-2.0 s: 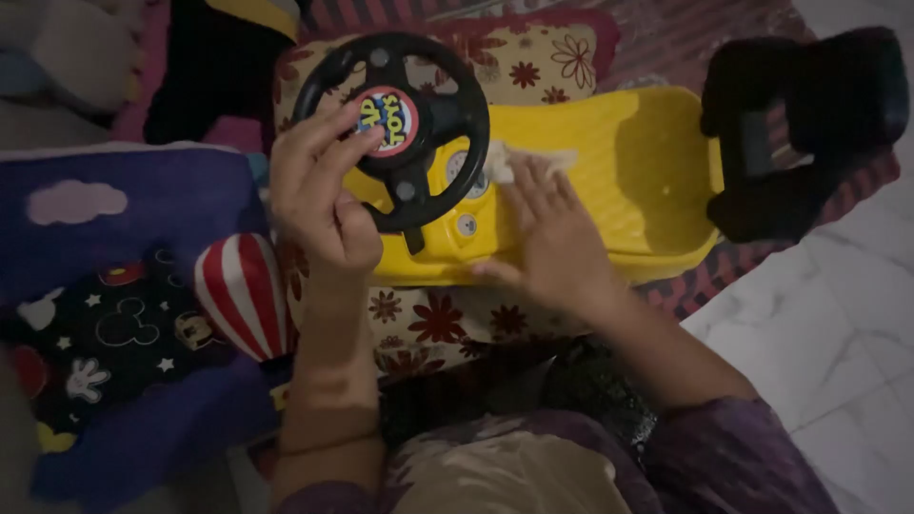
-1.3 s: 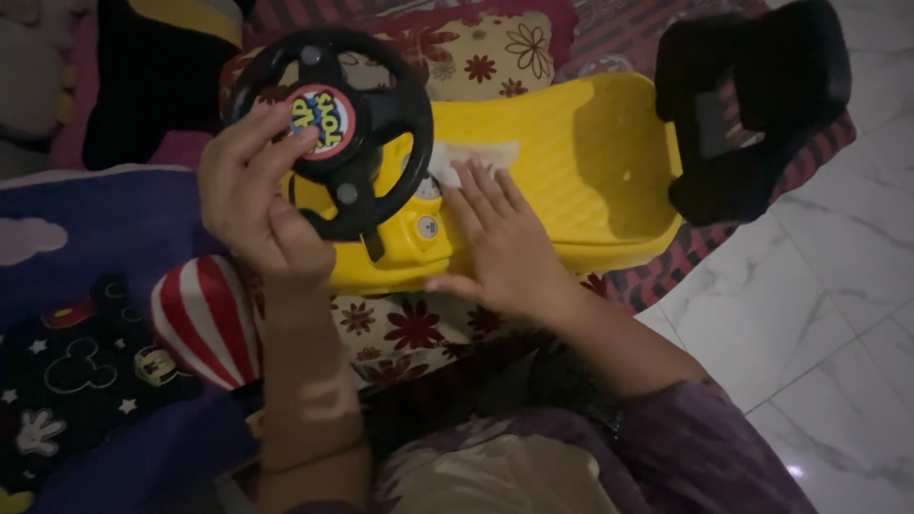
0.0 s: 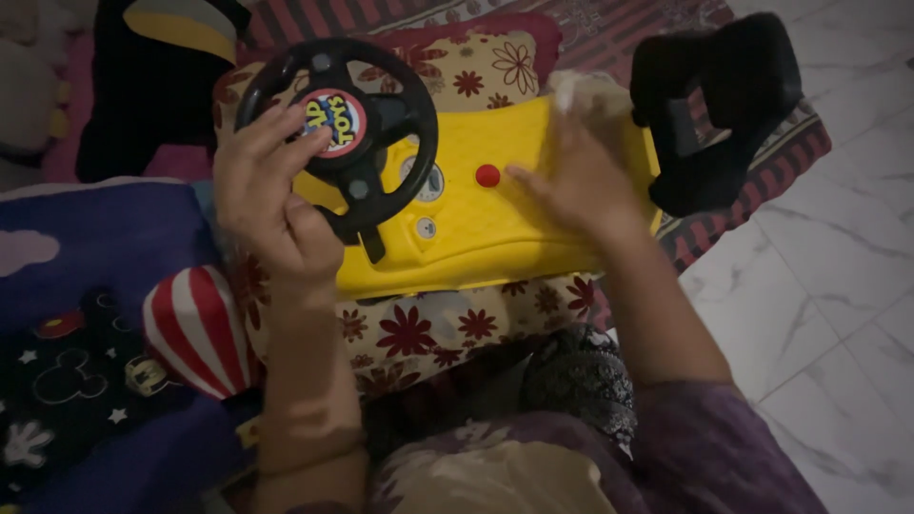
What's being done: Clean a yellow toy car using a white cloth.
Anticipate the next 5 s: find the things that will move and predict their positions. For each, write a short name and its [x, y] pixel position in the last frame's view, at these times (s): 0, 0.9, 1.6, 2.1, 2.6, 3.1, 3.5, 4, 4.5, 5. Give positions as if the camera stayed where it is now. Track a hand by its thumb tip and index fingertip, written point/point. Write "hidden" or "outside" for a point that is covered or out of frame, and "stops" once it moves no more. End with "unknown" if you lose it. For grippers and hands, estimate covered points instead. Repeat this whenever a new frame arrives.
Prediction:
yellow ride-on toy car: [487, 176] [482, 170] [470, 147] [461, 129] [455, 123] [457, 126] [476, 132] [487, 129] [468, 113] [463, 103]
white cloth: [583, 97] [615, 184] [646, 192] [620, 174] [642, 155] [629, 156] [622, 164] [508, 196] [480, 169] [557, 139]
left hand: [305, 185]/[322, 127] [276, 186]/[296, 129] [245, 123]/[270, 69] [223, 73]/[256, 30] [201, 84]/[248, 28] [206, 99]/[247, 31] [293, 123]/[189, 96] [400, 144]/[385, 168] [367, 112]/[295, 71] [359, 98]/[274, 37]
right hand: [506, 168]/[561, 91] [568, 276]/[609, 228] [599, 244]/[646, 194] [564, 242]/[616, 190] [600, 211]/[646, 158] [595, 202]/[629, 172] [618, 205]/[619, 198] [496, 259]/[504, 210] [437, 262]/[467, 185] [510, 218]/[566, 152]

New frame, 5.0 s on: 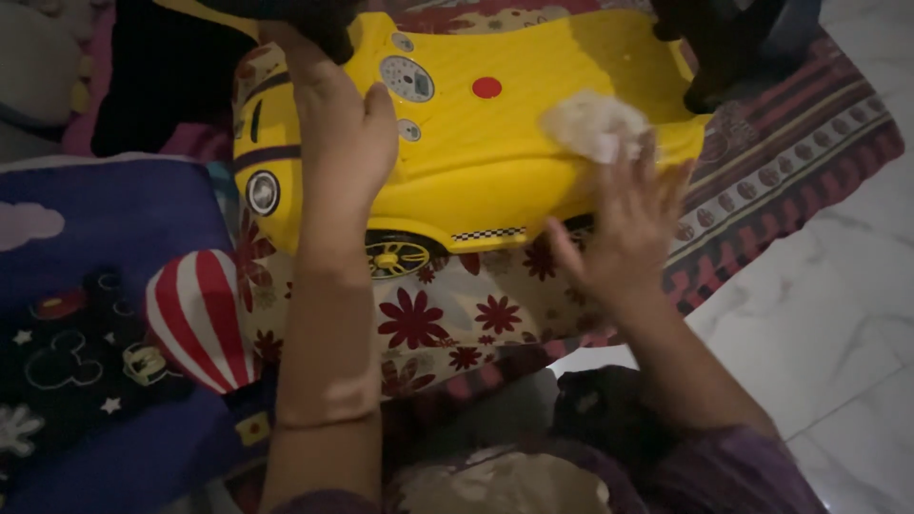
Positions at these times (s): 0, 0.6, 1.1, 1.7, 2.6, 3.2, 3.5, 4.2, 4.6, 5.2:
yellow ride-on toy car: [487, 90] [497, 76] [489, 69] [491, 69] [484, 70] [485, 69] [495, 79] [495, 72] [483, 85] [495, 93]
white cloth: [594, 126] [676, 94] [679, 94] [665, 117] [553, 146] [596, 131] [433, 130] [605, 132] [641, 117] [475, 105]
left hand: [373, 84]/[281, 12] [370, 77]/[300, 14] [362, 74]/[272, 2] [363, 58]/outside [363, 56]/[311, 7] [359, 64]/[311, 16] [374, 68]/[326, 27] [370, 71]/[318, 23] [365, 91]/[281, 50] [385, 91]/[306, 43]
right hand: [538, 218]/[605, 141] [639, 174]/[684, 117] [640, 164]/[690, 108] [634, 193]/[659, 142] [479, 248]/[541, 169] [503, 226]/[578, 145] [393, 261]/[419, 163] [520, 242]/[582, 155] [577, 196]/[641, 122] [404, 222]/[453, 107]

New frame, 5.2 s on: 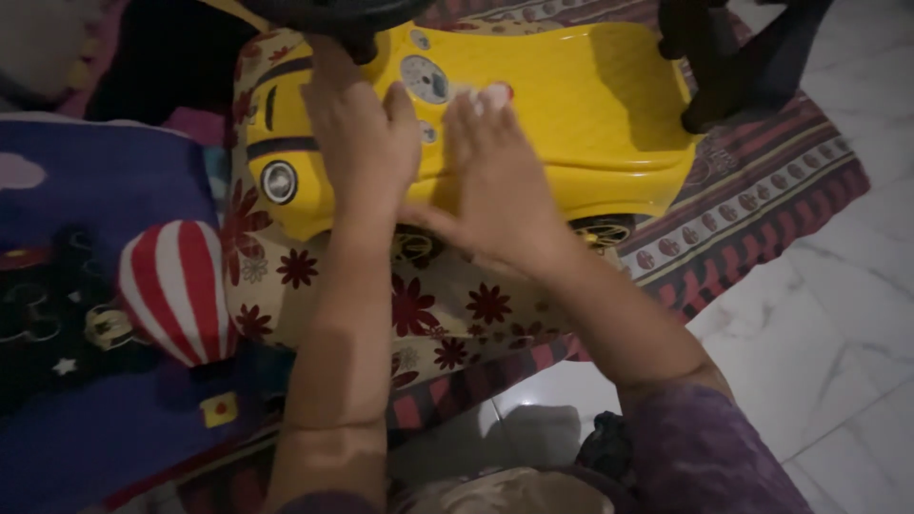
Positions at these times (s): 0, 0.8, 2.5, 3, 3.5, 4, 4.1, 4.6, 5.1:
yellow ride-on toy car: [500, 94] [513, 90] [508, 95] [497, 94] [407, 83] [410, 109] [409, 117] [427, 133] [485, 127]
white cloth: [481, 100] [617, 117] hidden [766, 72] [682, 98] [615, 119] [604, 134] [546, 207] [654, 193]
left hand: [394, 82]/[321, 26] [404, 84]/[343, 31] [403, 89]/[339, 35] [385, 90]/[320, 32] [274, 57]/[212, 5] [496, 195]/[409, 111] [608, 222]/[551, 87] [553, 209]/[554, 154] [575, 277]/[597, 190]
right hand: [402, 209]/[459, 102] [549, 191]/[608, 120] unknown

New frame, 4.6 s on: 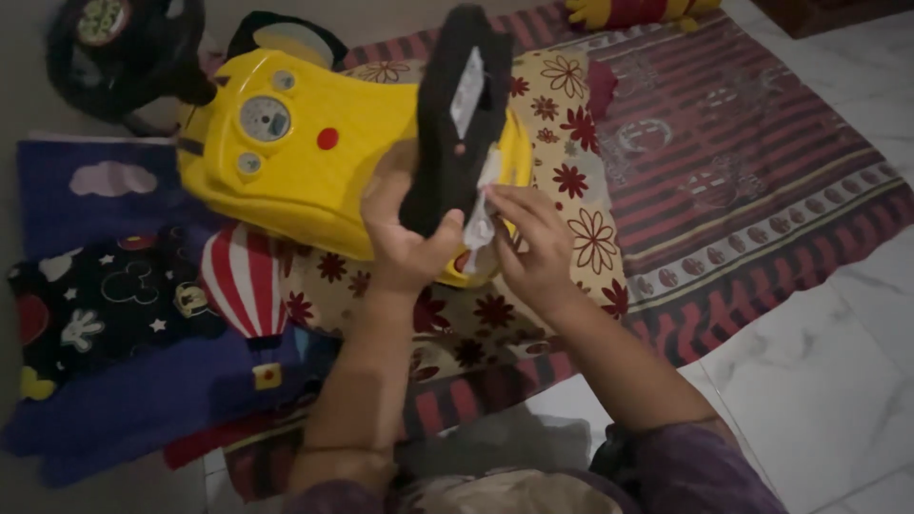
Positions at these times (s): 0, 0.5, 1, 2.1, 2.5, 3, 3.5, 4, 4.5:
yellow ride-on toy car: [327, 140] [370, 134] [341, 131] [332, 138] [328, 135] [333, 134] [326, 136] stops
white cloth: [483, 211] [556, 194] [465, 210] [461, 224] [545, 189] [526, 175] [548, 121] [542, 156] [462, 190]
left hand: [455, 207]/[448, 157] [463, 266]/[482, 188] [416, 254]/[425, 184] [412, 266]/[425, 188] [405, 261]/[405, 181] stops
right hand: [496, 215]/[493, 186] [565, 198]/[568, 193] [482, 230]/[467, 193] [483, 234]/[458, 205] [525, 236]/[515, 200] [457, 271]/[516, 180] [472, 272]/[518, 135] [473, 230]/[518, 149] [444, 232]/[436, 206]

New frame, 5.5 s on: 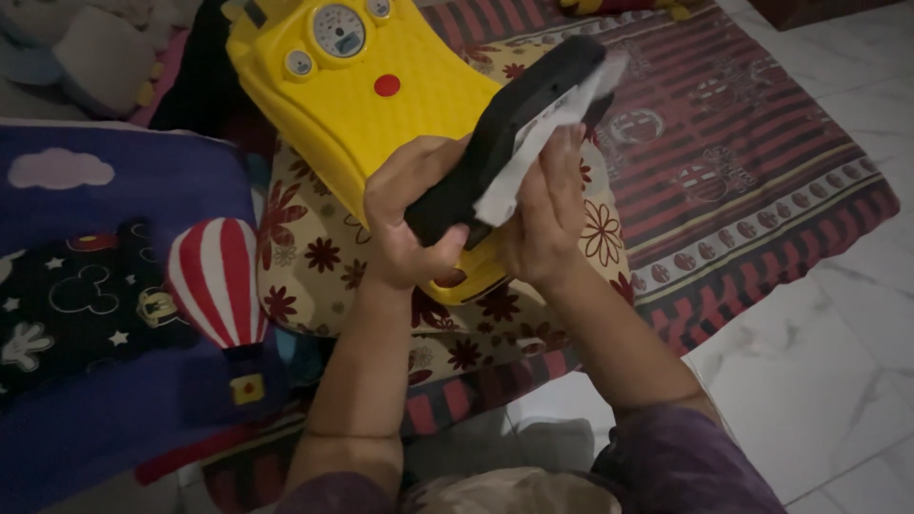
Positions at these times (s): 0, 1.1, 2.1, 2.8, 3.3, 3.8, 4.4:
white cloth: [546, 131] [533, 108] [527, 190] [517, 202] [509, 212] [499, 216] hidden
left hand: [460, 228]/[466, 140] [457, 230]/[461, 129] [469, 236]/[457, 135] [480, 228]/[475, 145] [472, 228]/[472, 145] [465, 215]/[451, 141] [464, 223]/[443, 155]
right hand: [514, 196]/[530, 143] [467, 238]/[499, 121] [466, 275]/[517, 204] [456, 270]/[496, 200] [483, 269]/[511, 210] [476, 284]/[502, 210] [444, 261]/[500, 215]

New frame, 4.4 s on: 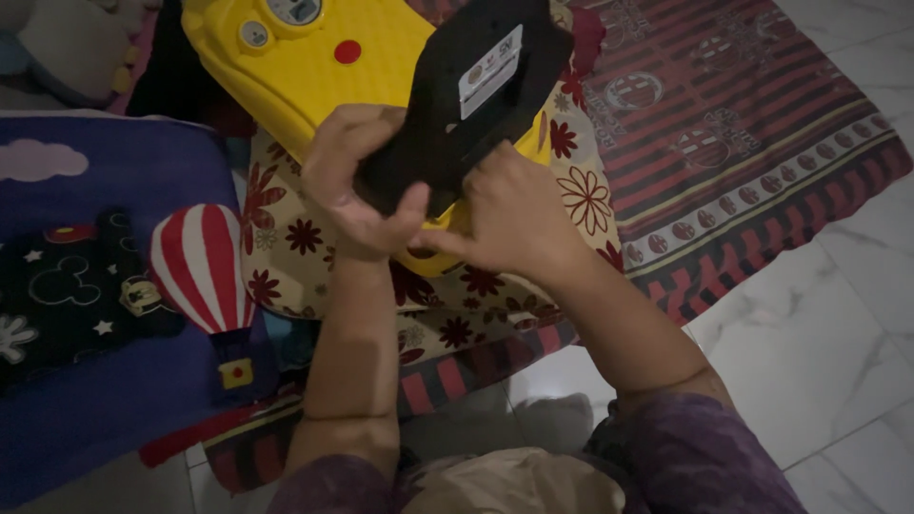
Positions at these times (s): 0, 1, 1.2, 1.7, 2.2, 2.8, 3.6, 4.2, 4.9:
yellow ride-on toy car: [347, 54] [345, 43] [345, 40] [342, 38] [341, 41] [325, 51] [339, 51] [339, 49] [329, 59]
white cloth: hidden [540, 134] [531, 154] [543, 108] [490, 176] [480, 190] [486, 201] [516, 172] [488, 169]
left hand: [429, 194]/[403, 124] [415, 174]/[391, 113] [413, 176]/[389, 114] [414, 180]/[392, 122] [423, 168]/[397, 100] [426, 154]/[401, 92] [440, 166]/[415, 97] [424, 198]/[419, 100] [368, 235]/[426, 102]
right hand: [419, 238]/[476, 187] [539, 169]/[531, 124] [530, 176]/[532, 125] [512, 148]/[510, 108] [468, 227]/[494, 157] [457, 232]/[479, 177] [414, 272]/[431, 218] [467, 242]/[498, 170] [422, 288]/[461, 177]

